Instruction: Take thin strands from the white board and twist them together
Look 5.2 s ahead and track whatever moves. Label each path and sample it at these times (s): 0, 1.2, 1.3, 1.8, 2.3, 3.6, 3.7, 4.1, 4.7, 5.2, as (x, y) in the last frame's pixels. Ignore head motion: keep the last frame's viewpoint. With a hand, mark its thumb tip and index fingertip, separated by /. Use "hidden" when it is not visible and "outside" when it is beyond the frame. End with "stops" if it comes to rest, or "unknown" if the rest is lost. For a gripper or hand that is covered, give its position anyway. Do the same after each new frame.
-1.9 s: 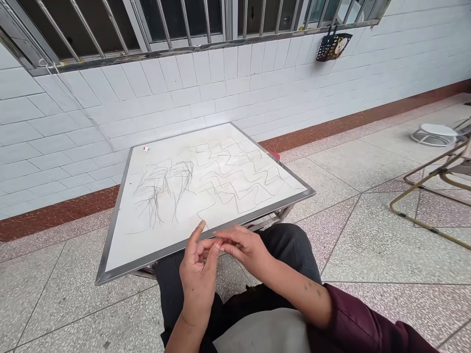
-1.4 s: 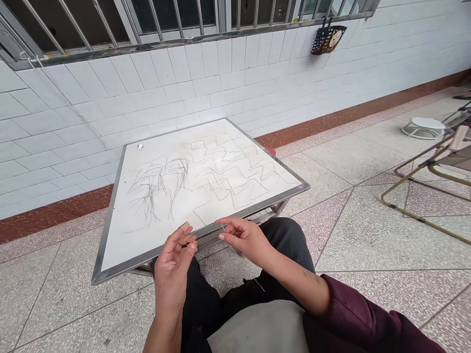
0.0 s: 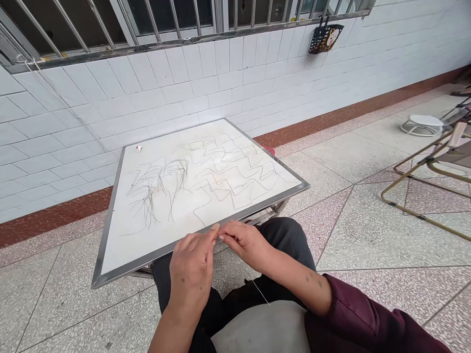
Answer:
thin pale bent strand: (219, 235) (233, 257) (233, 257) (227, 244) (221, 240) (224, 246) (225, 244) (224, 245) (231, 231) (233, 227)
left hand: (211, 242)/(219, 225) (213, 236)/(208, 216) (213, 236)/(208, 215) (215, 233)/(205, 215) (213, 237)/(209, 222) (216, 233)/(211, 218) (216, 233)/(212, 216) (218, 234)/(213, 215) (188, 229)/(189, 217) (219, 242)/(220, 234)
right hand: (222, 237)/(214, 238) (221, 239)/(223, 236) (221, 239)/(222, 236) (219, 242)/(216, 235) (226, 244)/(219, 246) (220, 244)/(221, 244) (222, 240)/(222, 240) (222, 243)/(224, 244) (228, 232)/(228, 227) (232, 226)/(231, 222)

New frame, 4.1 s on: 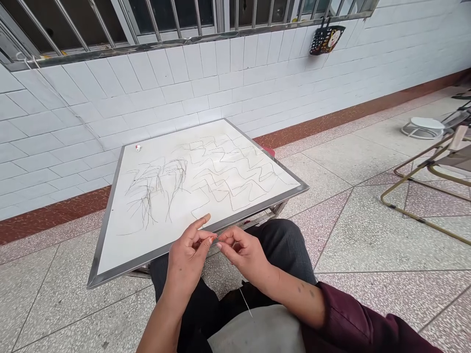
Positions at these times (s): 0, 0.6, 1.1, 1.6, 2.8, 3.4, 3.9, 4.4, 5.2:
thin pale bent strand: (221, 247) (228, 233) (230, 229) (224, 251) (209, 235) (210, 232) (210, 231) (211, 233) (213, 235)
left hand: (215, 236)/(211, 216) (184, 230)/(186, 217) (216, 244)/(217, 236) (224, 242)/(214, 227) (216, 241)/(205, 226) (216, 239)/(205, 224) (216, 238)/(205, 223) (217, 241)/(206, 225) (227, 244)/(216, 226)
right hand: (218, 245)/(221, 245) (225, 234)/(225, 229) (229, 228)/(229, 223) (229, 234)/(227, 226) (231, 256)/(226, 256) (225, 250)/(226, 254) (227, 246)/(227, 251) (228, 243)/(228, 250) (234, 235)/(232, 235)

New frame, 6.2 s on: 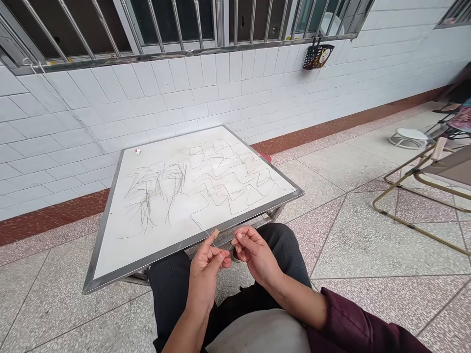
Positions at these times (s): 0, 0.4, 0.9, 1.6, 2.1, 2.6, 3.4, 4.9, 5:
thin pale bent strand: (212, 240) (208, 240) (209, 240) (213, 247) (216, 244) (232, 254) (231, 233) (185, 238) (183, 236)
left hand: (224, 249)/(216, 231) (222, 247)/(209, 230) (229, 251)/(215, 229) (199, 243)/(195, 232) (205, 246)/(201, 234) (206, 252)/(204, 237) (237, 264)/(235, 253) (190, 254)/(186, 247) (188, 255)/(184, 248)
right hand: (238, 234)/(238, 236) (235, 238)/(232, 229) (222, 241)/(221, 241) (224, 247)/(223, 242) (222, 240)/(218, 243) (224, 243)/(222, 247) (227, 224)/(226, 226) (195, 230)/(195, 224) (198, 228)/(196, 225)

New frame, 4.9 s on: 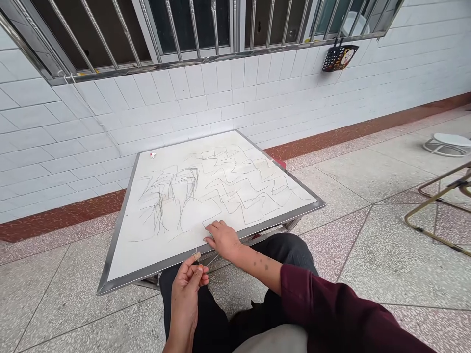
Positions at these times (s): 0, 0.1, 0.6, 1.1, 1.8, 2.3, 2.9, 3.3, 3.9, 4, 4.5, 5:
thin pale bent strand: (197, 245) (196, 243) (206, 229) (206, 214) stops
thin zigzag strand: (212, 218) (211, 218) (220, 210) stops
left hand: (204, 264)/(199, 255) (201, 265)/(197, 256) (210, 250)/(205, 244) (212, 232)/(207, 230) (216, 228)/(210, 231) (181, 216)/(179, 207) (176, 211)/(179, 202) (164, 209)/(163, 199) (167, 226)/(168, 216) (165, 231)/(166, 221) (172, 222)/(174, 211) (171, 215)/(177, 206)
right hand: (207, 237)/(207, 231) (210, 235)/(208, 232) (233, 226)/(228, 227) (250, 244)/(240, 241) (273, 258)/(263, 258) (277, 257)/(267, 256) (265, 254)/(257, 255) (264, 252)/(256, 254) (261, 253)/(254, 254) (260, 253)/(253, 254) (256, 252)/(249, 254) (255, 251)/(248, 252)

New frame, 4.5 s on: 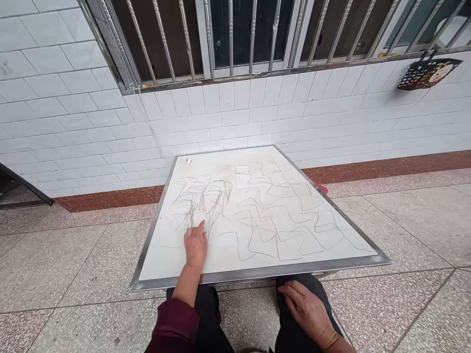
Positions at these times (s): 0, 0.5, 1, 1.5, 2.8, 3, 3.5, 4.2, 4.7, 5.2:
thin brownish strand: hidden (204, 214) (204, 212) (211, 238) (253, 297) (249, 297) (243, 292) (231, 296) (243, 294) (243, 294)
left hand: (202, 234)/(205, 223) (203, 226)/(209, 218) (200, 226)/(201, 216) (214, 245)/(210, 231) (251, 289)/(245, 274) (245, 286)/(238, 270) (241, 284)/(231, 266) (213, 275)/(197, 253) (238, 289)/(224, 261) (239, 288)/(224, 261)
right hand: (289, 294)/(280, 292) (289, 292)/(280, 291) (292, 292)/(282, 291) (280, 261)/(273, 256) (256, 308)/(252, 329) (250, 308)/(249, 314) (246, 301)/(245, 306) (249, 316)/(246, 325) (248, 305)/(241, 305) (248, 305)/(244, 306)

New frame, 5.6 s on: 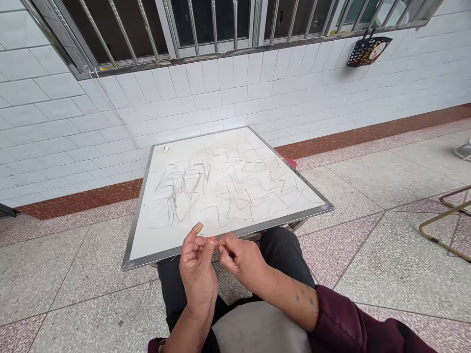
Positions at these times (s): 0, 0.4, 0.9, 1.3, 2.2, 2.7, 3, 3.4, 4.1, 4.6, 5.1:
thin brownish strand: (216, 244) (214, 244) (220, 247) (217, 249) (200, 238) (198, 241) (203, 240) (201, 242) (202, 238) (205, 238) (212, 241)
left hand: (211, 239)/(198, 225) (210, 238)/(195, 224) (213, 242)/(200, 225) (213, 243)/(201, 226) (209, 240)/(196, 224) (206, 241)/(192, 225) (212, 243)/(202, 224) (214, 245)/(201, 227) (215, 246)/(200, 227) (219, 246)/(203, 226) (224, 254)/(212, 229)
right hand: (221, 248)/(221, 253) (219, 248)/(219, 256) (220, 251)/(220, 259) (221, 255)/(219, 264) (221, 259)/(221, 269) (220, 272)/(225, 281) (224, 261)/(225, 271) (221, 264)/(221, 262) (225, 260)/(220, 261) (225, 262)/(220, 264) (231, 264)/(233, 269)

